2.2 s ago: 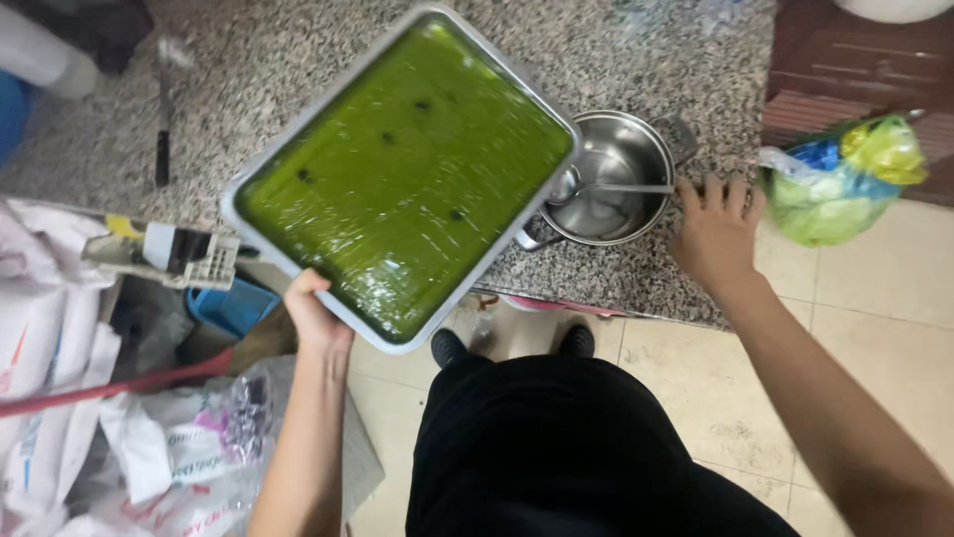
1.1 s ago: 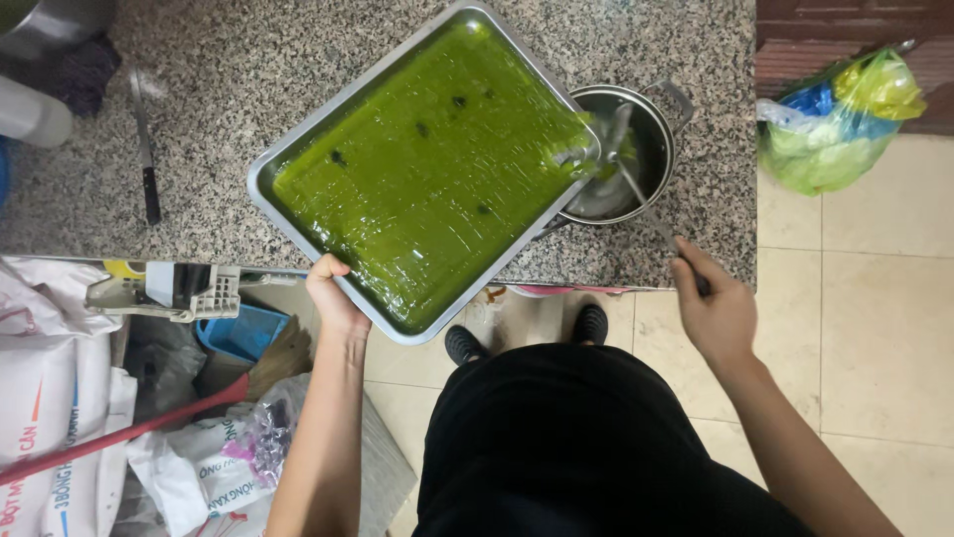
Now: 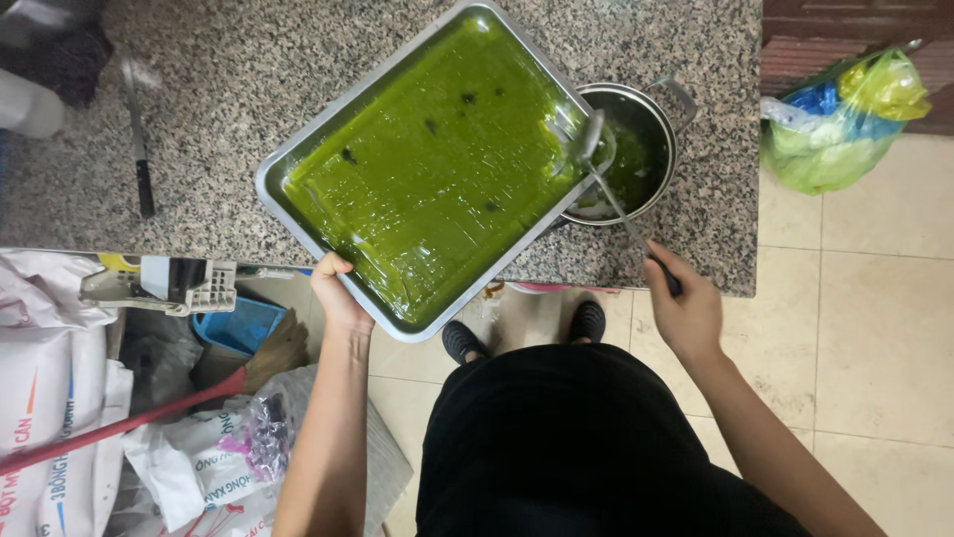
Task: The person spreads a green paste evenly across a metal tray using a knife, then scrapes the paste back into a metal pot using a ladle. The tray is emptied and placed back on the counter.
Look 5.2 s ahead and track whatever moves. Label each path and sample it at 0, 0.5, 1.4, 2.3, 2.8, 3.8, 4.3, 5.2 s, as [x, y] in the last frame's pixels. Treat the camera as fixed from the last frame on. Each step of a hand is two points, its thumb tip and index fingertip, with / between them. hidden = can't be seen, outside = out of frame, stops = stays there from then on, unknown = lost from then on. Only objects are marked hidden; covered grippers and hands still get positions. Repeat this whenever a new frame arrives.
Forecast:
metal ladle with black handle: [623, 213] [634, 219] [593, 239] [623, 208] [521, 98] [610, 217] [587, 185] [499, 118]
left hand: [346, 264]/[359, 239] [349, 261]/[361, 238] [350, 257]/[362, 235] [355, 260]/[368, 235] [359, 262]/[373, 234] [359, 264]/[369, 241] [361, 264]/[372, 242] [365, 270]/[379, 244]
right hand: [643, 264]/[651, 243] [661, 266]/[667, 243] [638, 289]/[638, 265] [644, 257]/[648, 239] [546, 130]/[532, 144] [636, 269]/[645, 250] [610, 238]/[616, 221] [527, 149]/[509, 157]

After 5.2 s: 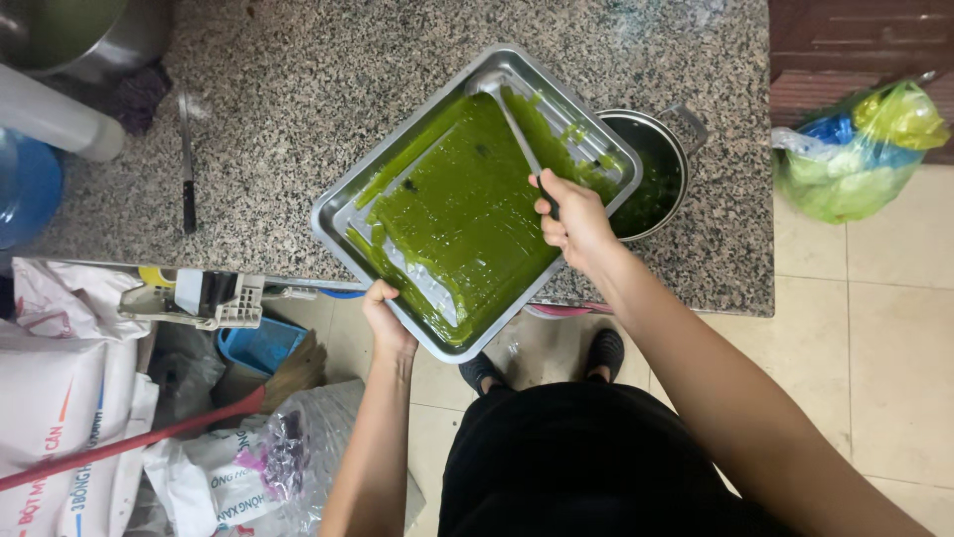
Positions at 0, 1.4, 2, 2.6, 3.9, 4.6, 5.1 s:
metal ladle with black handle: [523, 146] [594, 210] [624, 225] [646, 236] [568, 252] [671, 233] [563, 202]
right hand: [550, 175]/[532, 182] [615, 255]/[615, 239] [642, 274]/[638, 266] [673, 295]/[683, 281] [610, 305]/[610, 288] [690, 283]/[697, 267] [591, 245]/[599, 231]

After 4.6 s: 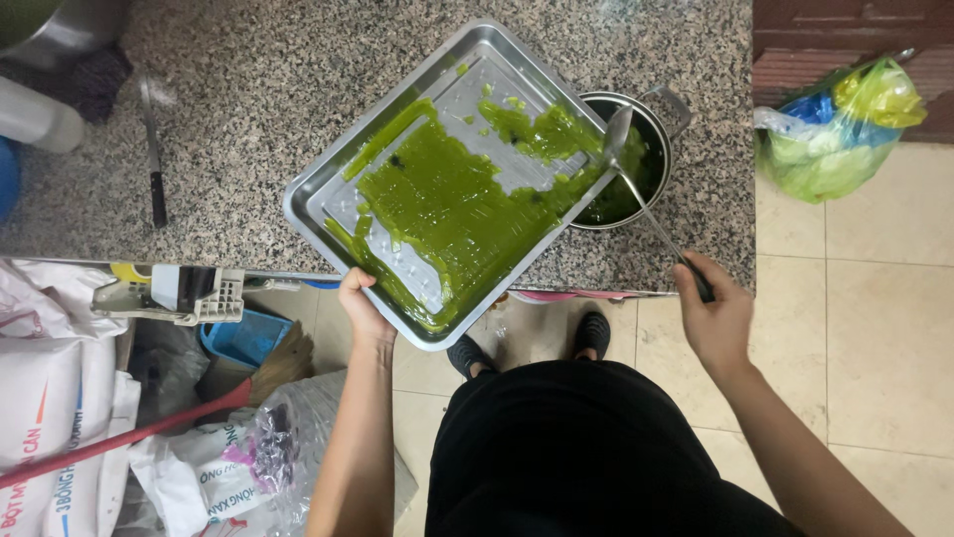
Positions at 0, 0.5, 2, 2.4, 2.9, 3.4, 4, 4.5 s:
metal ladle with black handle: [651, 216] [544, 187] [622, 221] [472, 162] [518, 227] [523, 250] [576, 257] [633, 227]
right hand: [670, 266]/[678, 250] [573, 230]/[580, 216] [642, 275]/[642, 264] [506, 196]/[490, 204] [562, 270]/[545, 273] [566, 289]/[556, 296] [616, 299]/[618, 279] [665, 271]/[671, 255]

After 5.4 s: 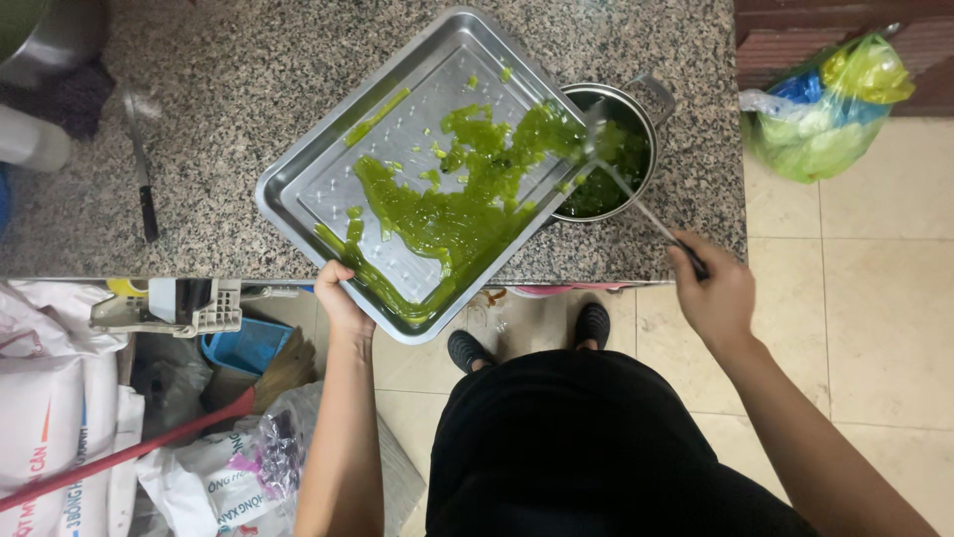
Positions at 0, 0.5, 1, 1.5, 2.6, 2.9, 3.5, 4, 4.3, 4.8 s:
metal ladle with black handle: [639, 206] [504, 223] [538, 184] [603, 214] [509, 185] [608, 210] [498, 144] [482, 171] [482, 180] [492, 266]
right hand: [670, 252]/[677, 235] [547, 256]/[547, 237] [575, 234]/[577, 217] [626, 266]/[631, 250] [544, 229]/[548, 212] [638, 257]/[644, 240] [532, 178]/[513, 186] [515, 207]/[502, 206] [512, 216]/[501, 214] [541, 303]/[536, 288]

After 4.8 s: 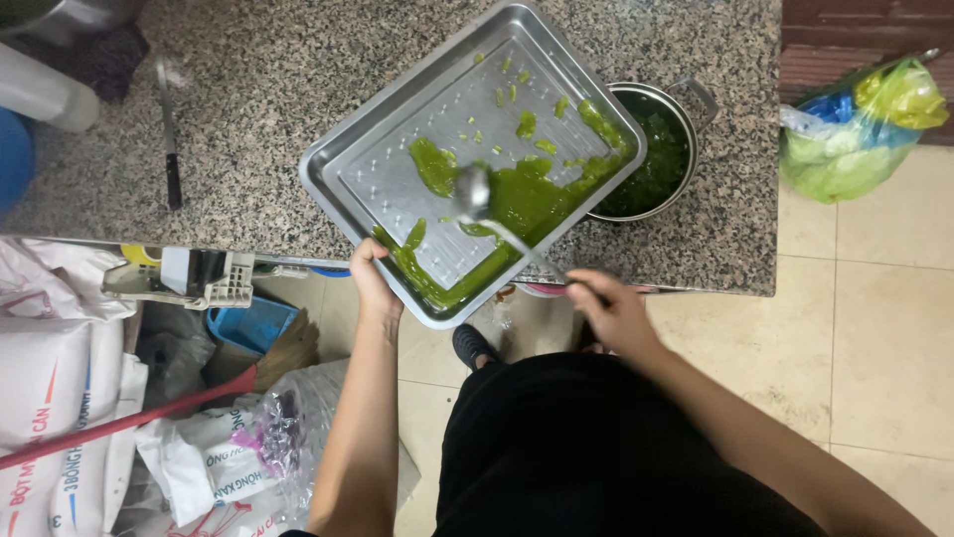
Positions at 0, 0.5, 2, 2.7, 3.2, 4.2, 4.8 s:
rectangular metal tray: [473, 161] [469, 150] [466, 140] [471, 142] [470, 140] [460, 133] [459, 120]
metal ladle with black handle: [526, 252] [543, 269] [601, 229] [501, 209] [542, 220] [633, 199] [647, 221]
left hand: [382, 247]/[392, 233] [385, 247]/[382, 227] [383, 236]/[382, 211] [384, 238]/[381, 210] [381, 234]/[374, 197] [379, 230]/[370, 187] [379, 222]/[367, 171]
right hand: [573, 293]/[568, 277] [605, 299]/[597, 284] [652, 267]/[650, 249] [550, 249]/[550, 228] [592, 272]/[592, 251] [649, 251]/[652, 235] [662, 277]/[668, 259]

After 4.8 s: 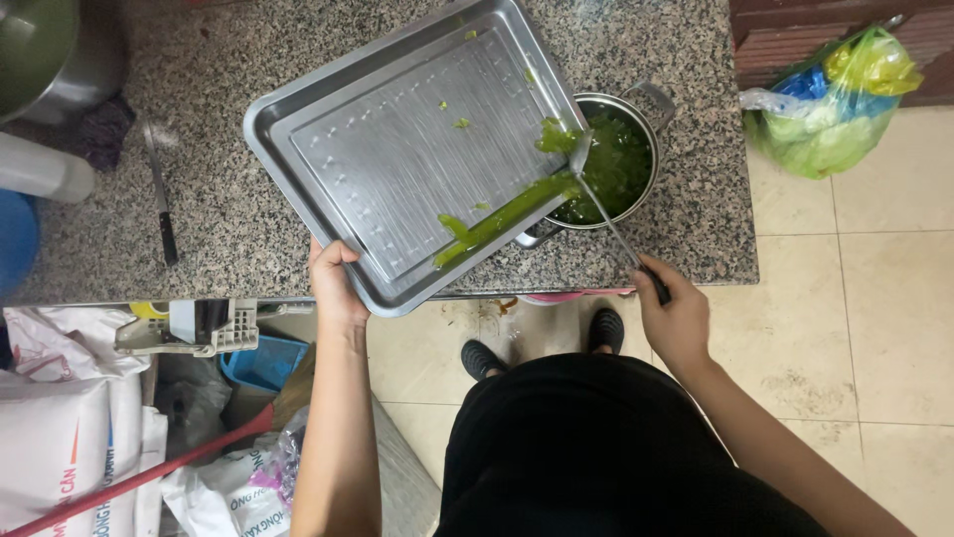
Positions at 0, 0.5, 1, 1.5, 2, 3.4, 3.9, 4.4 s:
rectangular metal tray: [417, 149] [419, 146] [411, 144] [409, 112] [477, 73] [395, 112] [455, 104] [471, 90]
metal ladle with black handle: [611, 224] [537, 271] [610, 214] [604, 219] [615, 191] [629, 220] [622, 194] [638, 203]
left hand: [351, 255]/[336, 208] [352, 252]/[340, 208] [351, 252]/[336, 209] [342, 234]/[333, 196] [349, 179]/[355, 137] [338, 232]/[333, 213] [366, 222]/[368, 212] [368, 201]/[373, 188]
right hand: [632, 276]/[637, 258] [585, 312]/[580, 290] [638, 263]/[645, 246] [628, 261]/[620, 258] [637, 231]/[628, 226] [649, 247]/[624, 255] [644, 235]/[623, 243] [654, 243]/[637, 248]

